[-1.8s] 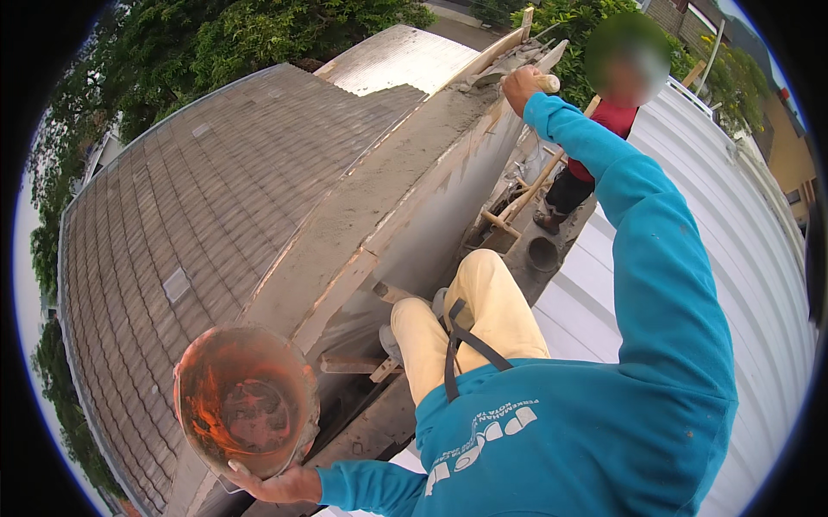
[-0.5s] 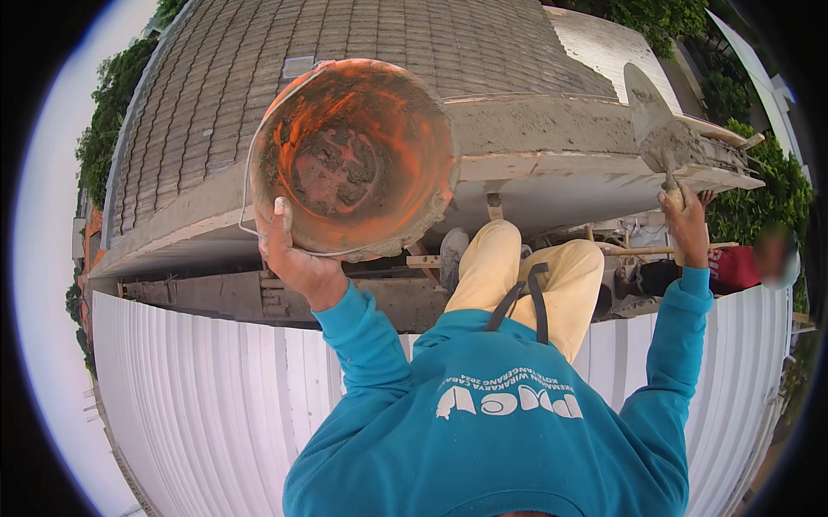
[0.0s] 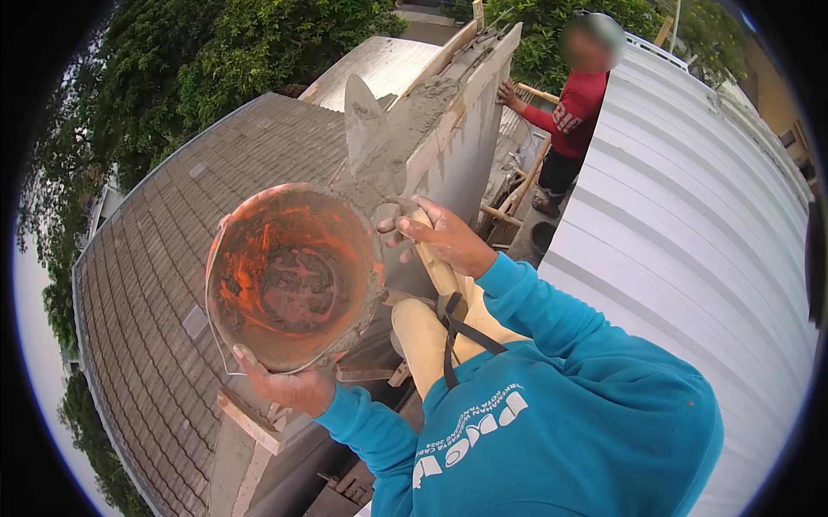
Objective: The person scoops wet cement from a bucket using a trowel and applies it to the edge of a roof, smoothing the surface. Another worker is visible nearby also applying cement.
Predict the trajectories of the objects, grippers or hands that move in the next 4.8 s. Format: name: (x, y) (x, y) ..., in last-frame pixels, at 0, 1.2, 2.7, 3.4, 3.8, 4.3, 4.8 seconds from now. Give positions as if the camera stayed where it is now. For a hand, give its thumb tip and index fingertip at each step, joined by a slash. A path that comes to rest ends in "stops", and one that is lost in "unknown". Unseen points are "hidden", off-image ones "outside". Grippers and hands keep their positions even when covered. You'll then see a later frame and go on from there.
orange bucket: (295, 275) (519, 155) (515, 144) (515, 144) (515, 144) hidden hidden
trowel with wooden handle: (386, 187) (570, 144) (567, 182) (551, 182) (550, 190) (548, 188) (563, 186)
wooden smoothing block: (248, 421) (254, 396) (245, 393) (289, 285) (305, 241) (353, 166) (348, 180)
left hand: (249, 344)/(238, 325) (249, 407)/(242, 405) (269, 400)/(251, 411) (316, 300)/(285, 299) (336, 259)/(303, 258) (381, 189)/(348, 182) (375, 203)/(343, 193)
right hand: (405, 221)/(412, 198) (546, 151)/(561, 150) (546, 191)/(556, 188) (530, 197)/(540, 190) (528, 203)/(538, 200) (527, 204)/(535, 202) (543, 200)/(550, 198)

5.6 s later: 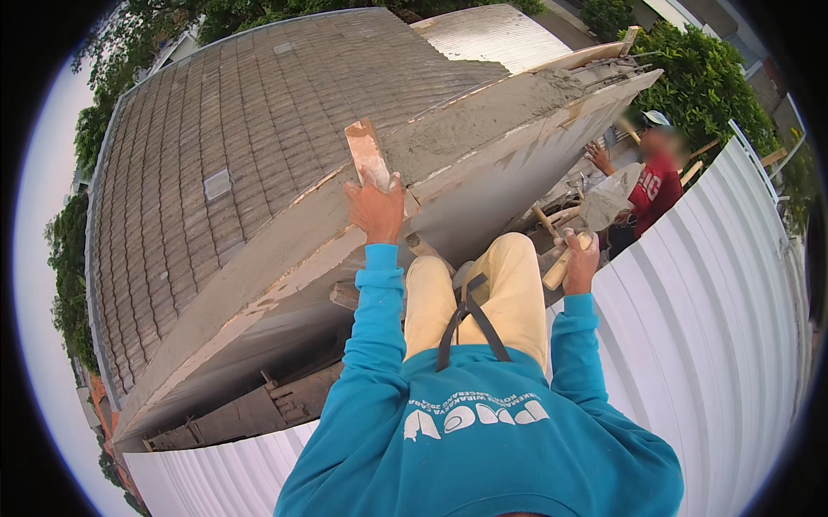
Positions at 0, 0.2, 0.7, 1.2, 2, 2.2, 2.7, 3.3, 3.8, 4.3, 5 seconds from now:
trowel with wooden handle: (595, 217) (548, 176) (306, 256) (283, 298) (283, 293) (277, 298) (273, 312) (251, 328) (403, 150) (694, 162) (634, 140)
wooden smoothing block: (369, 158) (375, 175) (379, 173) (368, 157) (510, 86) (539, 73) (473, 106) (283, 245) (294, 243) stops
left hand: (397, 179)/(361, 171) (383, 198)/(359, 192) (334, 285)/(346, 272) (301, 306)/(317, 293) (298, 301)/(312, 291) (293, 310)/(306, 299) (290, 323)/(304, 313) (265, 335)/(279, 321) (384, 225)/(379, 199) (380, 176)/(350, 165) unknown
right hand: (568, 231)/(578, 225) (531, 225)/(549, 211) (342, 283)/(343, 256) (365, 192)/(371, 162) (506, 111)/(511, 88) (533, 93)/(540, 74) (475, 133)/(479, 108) (286, 270)/(283, 245) (417, 237)/(431, 214) (657, 174)/(667, 173) (625, 185)/(633, 181)

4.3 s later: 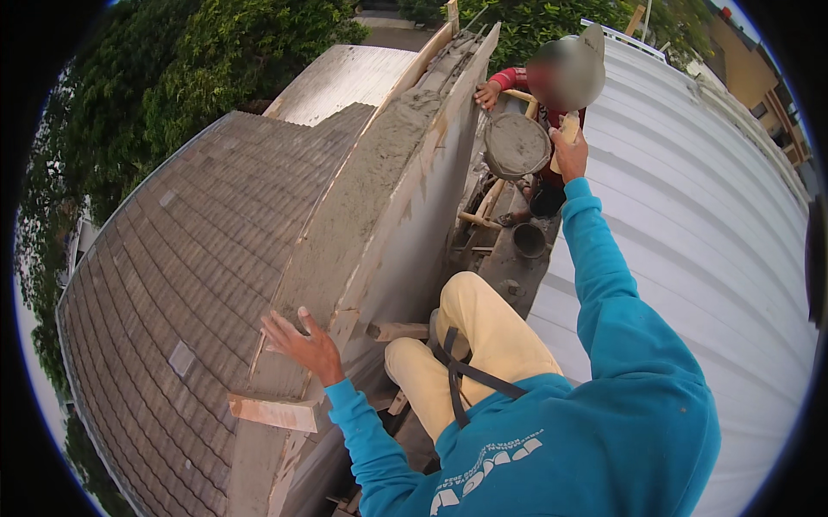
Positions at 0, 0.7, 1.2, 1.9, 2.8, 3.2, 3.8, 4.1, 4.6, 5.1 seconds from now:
trowel with wooden handle: (580, 93) (512, 111) (513, 75) (150, 30) (141, 216) (199, 94) (331, 172) (374, 173) (387, 185) (371, 207)
gray cement-filled bucket: (515, 146) (517, 148) (508, 185) (362, 269) (252, 298) (259, 297) (282, 256) (300, 269) (315, 247) (315, 247)
right hand: (552, 129)/(561, 121) (528, 157)/(533, 149) (523, 123)/(525, 119) (205, 77)/(264, 20) (189, 252)/(182, 206) (288, 169)/(289, 104) (392, 182)/(367, 148) (438, 185)/(385, 155) (436, 215)/(404, 198) (433, 235)/(401, 206)

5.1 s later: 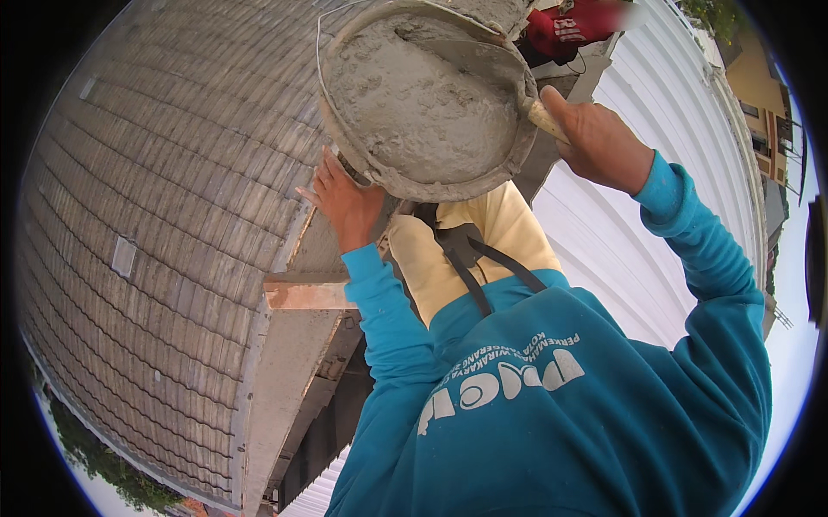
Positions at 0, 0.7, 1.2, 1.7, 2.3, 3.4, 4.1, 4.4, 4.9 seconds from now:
trowel with wooden handle: (507, 85) (487, 89) (527, 82) (456, 156) (434, 156) outside (498, 80) (480, 147) (444, 160)
left hand: (380, 178)/(324, 149) (378, 183)/(323, 157) (327, 106)/(308, 110) (308, 123)/(309, 118) (288, 143)/(301, 132) (341, 101)/(307, 123) (342, 106)/(313, 128) (327, 109)/(309, 132) (303, 129)/(300, 133)
right hand: (567, 136)/(552, 104) (536, 140)/(535, 119) (595, 150)/(590, 120) (473, 221)/(471, 193) (481, 240)/(465, 205) outside (559, 143)/(558, 113) (540, 205)/(532, 172) (485, 228)/(462, 203)

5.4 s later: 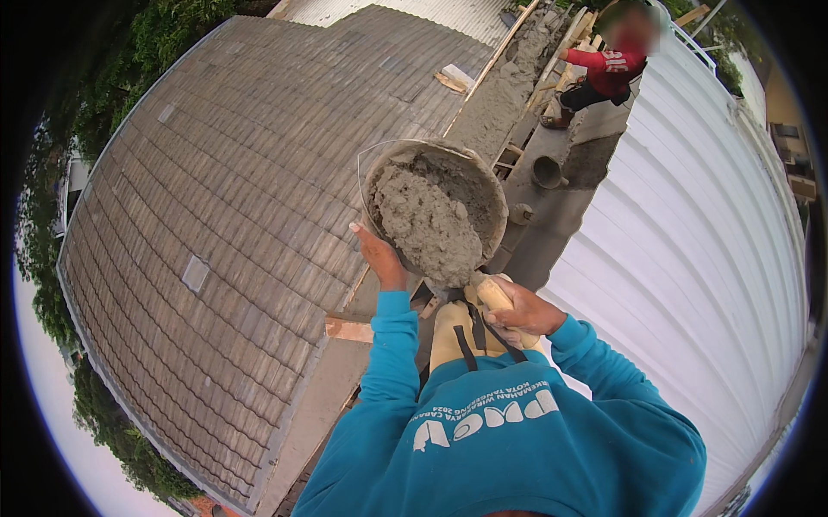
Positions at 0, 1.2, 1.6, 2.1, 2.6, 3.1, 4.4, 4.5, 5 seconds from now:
trowel with wooden handle: (455, 258) (573, 65) (533, 68) (530, 70) (527, 157) (472, 197) (442, 255) (445, 249) (499, 199)
left hand: (351, 227)/(374, 219) (361, 223)/(380, 235) (359, 226)/(372, 225) (368, 218)/(362, 218) (384, 212)/(374, 206) (383, 207)/(370, 206) (363, 216)/(368, 214) (360, 215)/(371, 218) (379, 207)/(366, 208)
right hand: (488, 318)/(476, 291) (548, 85)/(561, 88) (523, 91)/(539, 90) (514, 87)/(518, 93) (594, 208)/(574, 163) (524, 226)/(511, 209) (461, 300)/(459, 283) (463, 301)/(458, 282) (520, 270)/(506, 249)

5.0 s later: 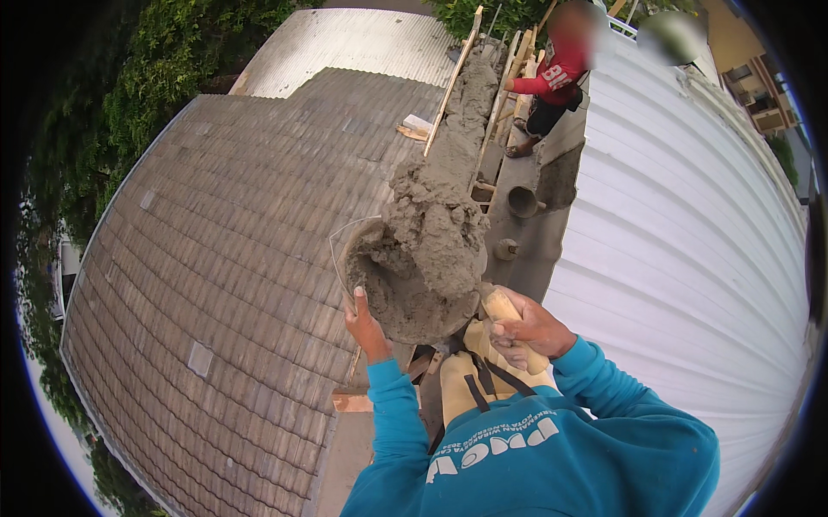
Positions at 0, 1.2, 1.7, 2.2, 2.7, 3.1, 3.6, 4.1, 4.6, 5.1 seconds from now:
trowel with wooden handle: (463, 265) (479, 79) (499, 73) (493, 56) (499, 50) (496, 62) (493, 90) (502, 83) (494, 109) (493, 109)
right hand: (495, 329)/(480, 309) (471, 98)/(484, 101) (514, 110)/(516, 94) (512, 66)/(513, 63) (527, 53)/(527, 53) (507, 73)/(510, 71) (532, 108)/(521, 96) (530, 94)/(529, 89) (517, 114)/(514, 110) (534, 115)/(527, 104)

